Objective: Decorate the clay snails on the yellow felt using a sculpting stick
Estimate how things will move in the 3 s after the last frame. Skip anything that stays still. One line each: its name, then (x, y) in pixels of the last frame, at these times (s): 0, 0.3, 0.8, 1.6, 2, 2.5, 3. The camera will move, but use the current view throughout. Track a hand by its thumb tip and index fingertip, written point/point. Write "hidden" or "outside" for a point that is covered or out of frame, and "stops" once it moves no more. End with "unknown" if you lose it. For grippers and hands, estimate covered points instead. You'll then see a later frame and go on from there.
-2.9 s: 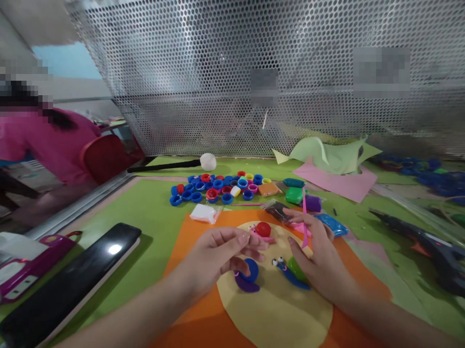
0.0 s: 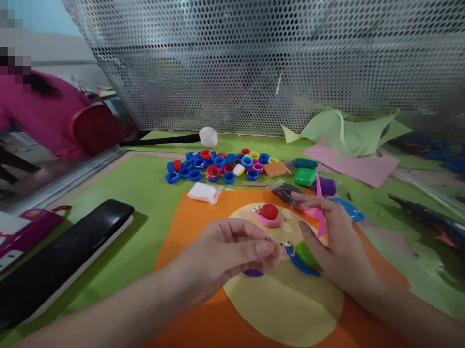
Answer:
pink sculpting stick: (320, 206) (319, 206) (328, 236) (331, 250) (333, 251) stops
left hand: (279, 244)/(272, 248) (273, 229)/(277, 244) (283, 244)/(281, 260) (294, 267)/(290, 281) (292, 262)/(294, 278) (298, 293)/(290, 286) (300, 310)/(289, 288)
right hand: (304, 221)/(303, 207) (307, 223)/(303, 211) (307, 242)/(306, 240) (295, 273)/(310, 263) (295, 268)/(310, 262) (300, 271)/(312, 266) (296, 275)/(313, 266)

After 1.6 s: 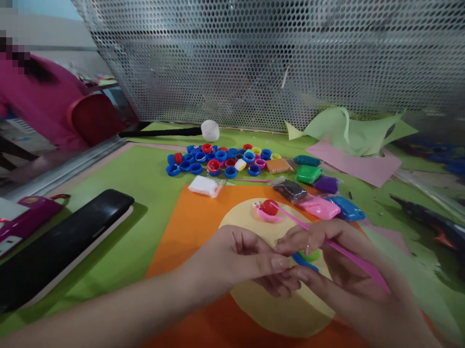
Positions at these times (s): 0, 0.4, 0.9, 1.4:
left hand: (296, 261)/(291, 274) (294, 256)/(296, 272) (299, 287)/(292, 280) (301, 303)/(290, 282)

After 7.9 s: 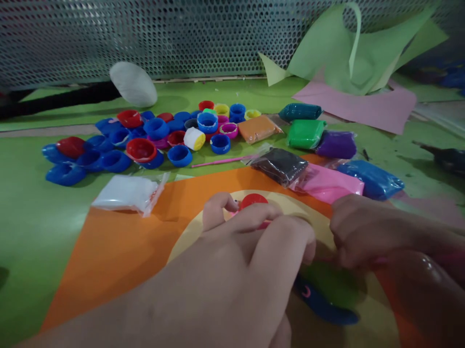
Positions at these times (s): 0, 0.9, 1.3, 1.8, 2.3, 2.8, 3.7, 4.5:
pink sculpting stick: hidden (395, 268) (393, 266) (399, 268) (395, 268) (399, 271) (402, 281) (399, 270)
left hand: (249, 282)/(303, 265) (242, 254)/(281, 239) (245, 249)/(278, 240) (236, 241)/(258, 258) (236, 244)/(258, 258) stops

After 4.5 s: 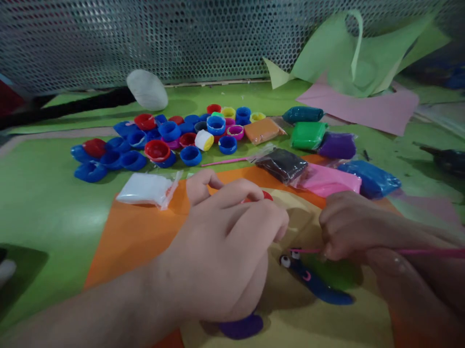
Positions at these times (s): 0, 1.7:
pink sculpting stick: (384, 251) (384, 214)
left hand: (243, 232)/(265, 243) (239, 231)/(271, 226)
right hand: (349, 252)/(339, 266) (355, 232)/(329, 198)

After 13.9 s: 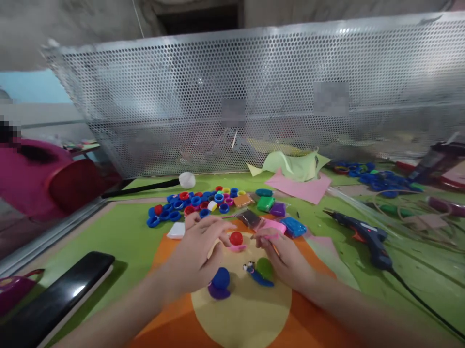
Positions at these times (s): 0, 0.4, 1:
pink sculpting stick: (267, 235) (269, 248) (261, 262)
left hand: (215, 245)/(236, 233) (202, 287)/(222, 260) (193, 315)/(219, 301)
right hand: (258, 242)/(253, 238) (254, 254)/(248, 249) (256, 263)/(247, 272)

